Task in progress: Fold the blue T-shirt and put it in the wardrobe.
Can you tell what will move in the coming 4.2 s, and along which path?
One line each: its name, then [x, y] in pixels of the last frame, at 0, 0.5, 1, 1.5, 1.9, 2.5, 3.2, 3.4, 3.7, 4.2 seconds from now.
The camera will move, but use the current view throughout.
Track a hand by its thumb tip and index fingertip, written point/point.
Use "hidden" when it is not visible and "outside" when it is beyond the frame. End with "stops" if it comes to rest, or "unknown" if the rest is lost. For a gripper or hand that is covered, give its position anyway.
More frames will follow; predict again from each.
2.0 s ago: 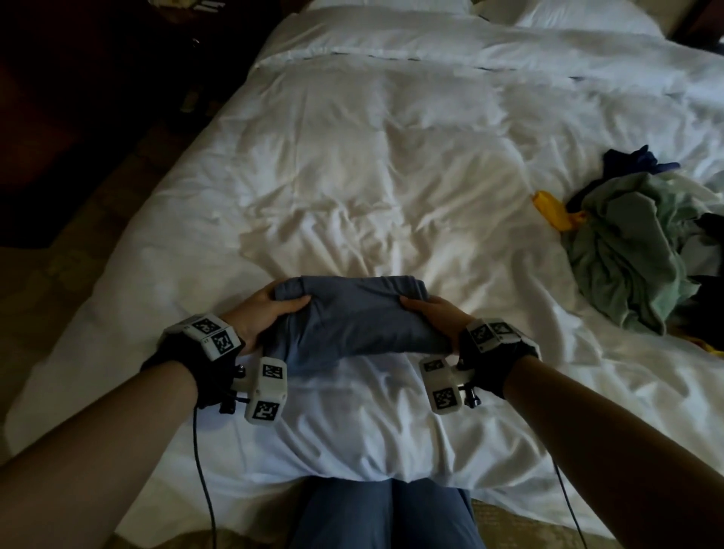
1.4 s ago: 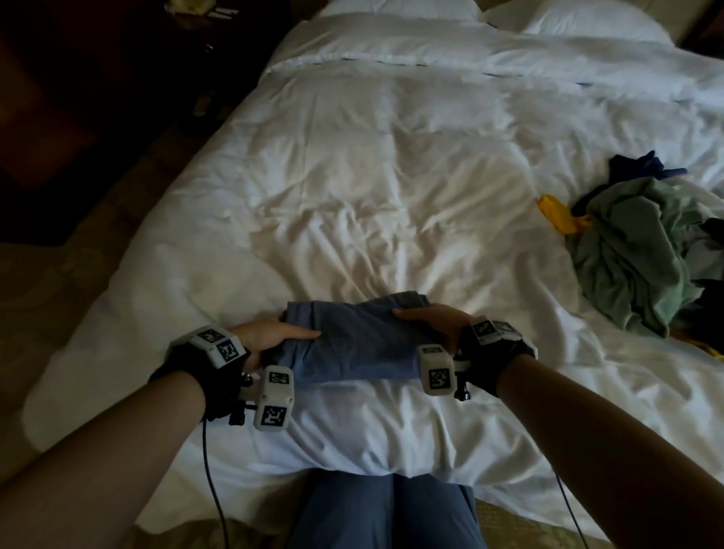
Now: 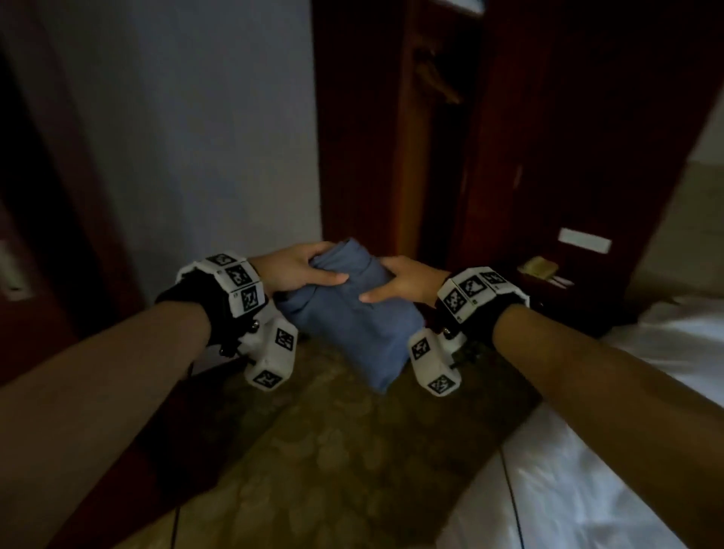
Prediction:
folded blue T-shirt: [356, 314] [99, 145] [33, 127] [18, 105] outside outside outside outside outside outside
red-brown sliding wardrobe door: [28, 283] [28, 283] [28, 283] outside outside outside outside outside outside outside
left hand: [362, 278]/[353, 264] outside/[57, 78] outside outside outside outside outside outside outside outside
right hand: [357, 297]/[356, 273] [105, 119]/[96, 99] [27, 94]/[31, 85] [20, 70]/[31, 62] outside outside outside outside outside outside

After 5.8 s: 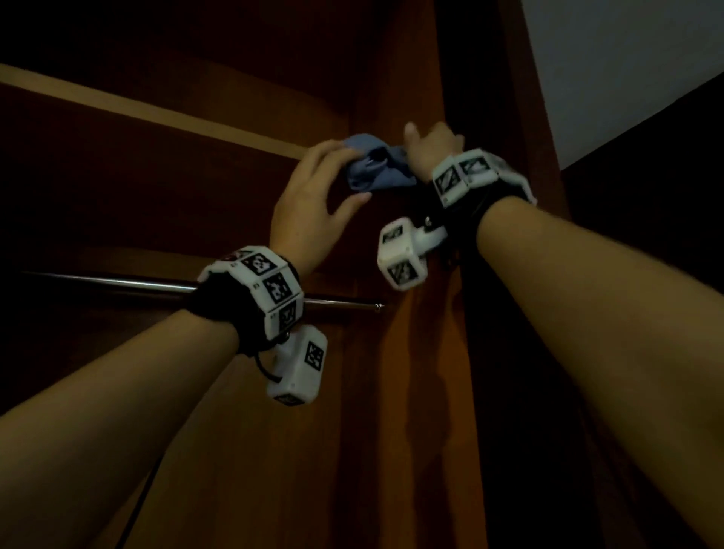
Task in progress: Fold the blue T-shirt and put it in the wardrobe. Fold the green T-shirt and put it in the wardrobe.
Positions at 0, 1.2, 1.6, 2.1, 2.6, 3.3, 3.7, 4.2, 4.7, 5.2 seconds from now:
folded blue T-shirt: [379, 162] [379, 154] [455, 145] hidden hidden hidden hidden hidden hidden hidden
left hand: [366, 195]/[357, 157] [318, 231]/[322, 185] [412, 295]/[411, 260] unknown
right hand: [412, 122]/[424, 130] [382, 148]/[391, 145] [490, 211]/[472, 236] unknown

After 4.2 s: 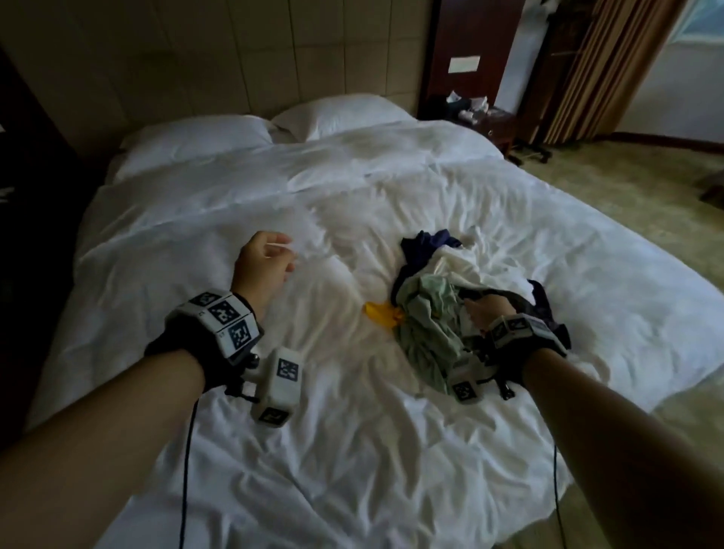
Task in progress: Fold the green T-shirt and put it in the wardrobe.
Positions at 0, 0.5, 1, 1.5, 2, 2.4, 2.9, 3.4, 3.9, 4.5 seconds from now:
green printed T-shirt: [433, 326] [429, 329] [399, 355] [291, 406] [137, 481] [72, 527] [35, 480] [163, 490] [192, 410] [118, 518]
left hand: [289, 251]/[290, 242] [299, 359]/[301, 350] [295, 365]/[297, 356] [249, 413]/[257, 398] outside outside outside outside/[67, 502] [109, 458]/[107, 450] outside
right hand: [459, 295]/[468, 317] [449, 372]/[461, 350] [401, 317]/[396, 317] [276, 309]/[272, 295] outside [13, 525]/outside outside outside [248, 82]/[203, 65] outside

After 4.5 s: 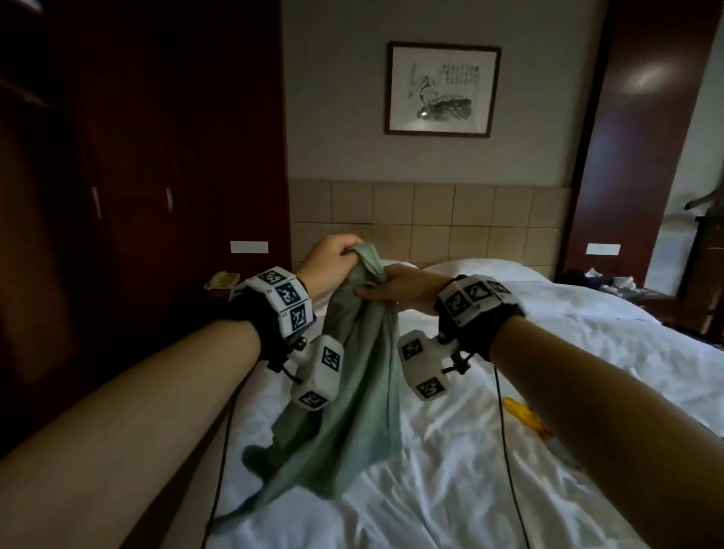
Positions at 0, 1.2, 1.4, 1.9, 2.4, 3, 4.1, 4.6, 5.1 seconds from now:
green printed T-shirt: [356, 391] [365, 406] [356, 401] [375, 363] [439, 386] [425, 395] [401, 354] [407, 367] [418, 377]
left hand: [358, 251]/[373, 255] [374, 249]/[377, 249] [348, 244]/[348, 242] [358, 293]/[353, 294] [365, 284]/[361, 273] [377, 273]/[370, 269] [331, 359]/[351, 329] [285, 261]/[293, 256] [228, 101]/[231, 92]
right hand: [352, 294]/[354, 299] [348, 306]/[344, 292] [345, 281]/[347, 277] [402, 204]/[391, 199] [437, 223]/[427, 224] [459, 263]/[454, 256] [406, 176]/[407, 179] [482, 184]/[484, 191] [621, 54]/[612, 83]

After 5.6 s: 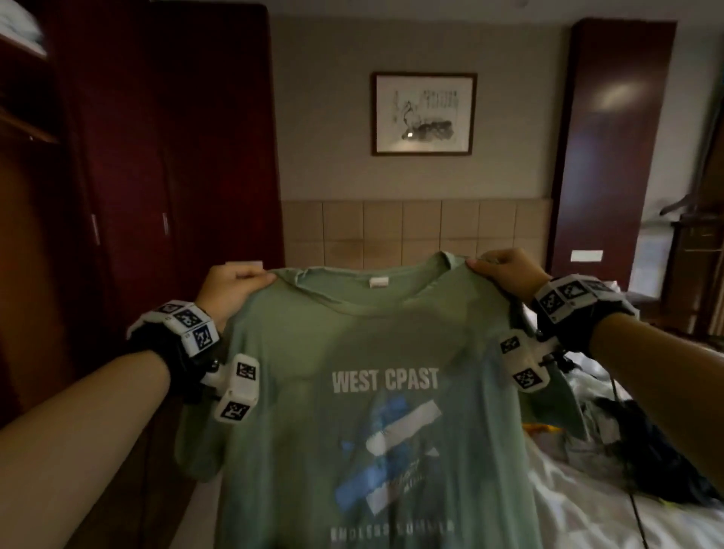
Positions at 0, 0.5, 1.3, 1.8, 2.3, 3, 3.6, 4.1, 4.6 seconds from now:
green printed T-shirt: [382, 441] [379, 455] [380, 517] [377, 516] [367, 531] [362, 528] [366, 531] [371, 524] [391, 534]
left hand: [274, 273]/[276, 277] [307, 341]/[307, 344] [317, 414]/[316, 416] [294, 427]/[287, 438] [288, 448]/[295, 464] [243, 450]/[239, 442] [239, 468]/[236, 424] [263, 445]/[254, 436] [390, 458]/[371, 444]
right hand: [465, 258]/[484, 279] [437, 329]/[443, 344] [418, 396]/[420, 407] [405, 402]/[405, 403] [337, 446]/[342, 439] [338, 451]/[345, 450] [340, 462]/[346, 447] [369, 439]/[373, 441] [469, 464]/[480, 470]

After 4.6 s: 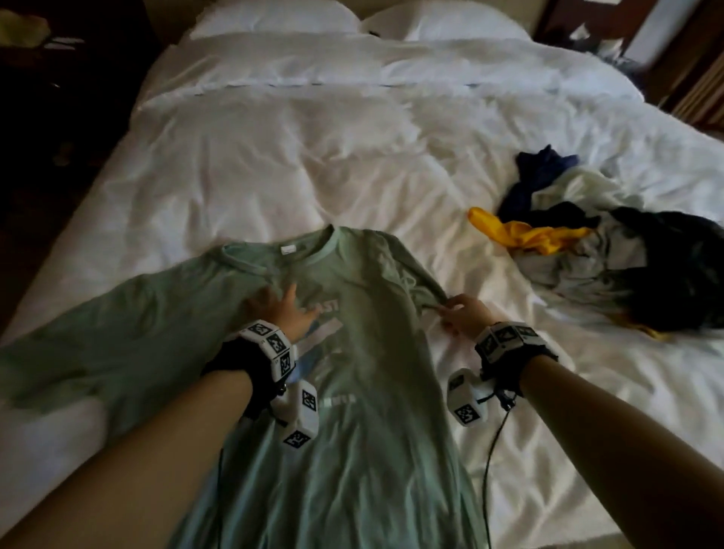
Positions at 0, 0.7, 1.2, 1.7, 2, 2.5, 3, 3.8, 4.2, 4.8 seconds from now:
green printed T-shirt: [322, 385] [316, 380] [306, 388] [300, 415] [302, 417] [303, 419] [307, 421] [240, 449] [228, 458] [240, 420]
left hand: [319, 304]/[291, 282] [328, 319]/[292, 293] [280, 316]/[263, 303] [150, 410]/[102, 372] [136, 407]/[99, 372] [143, 385]/[103, 350] [234, 362]/[211, 333] [63, 355]/[71, 343] outside [47, 335]/[38, 356]
right hand: [430, 303]/[442, 308] [469, 245]/[475, 244] [461, 286]/[458, 312] [431, 352]/[442, 356] [435, 359]/[446, 368] [447, 320]/[442, 339] [453, 296]/[447, 310] [227, 253]/[216, 257] [54, 329]/[27, 345] [182, 265]/[174, 250]

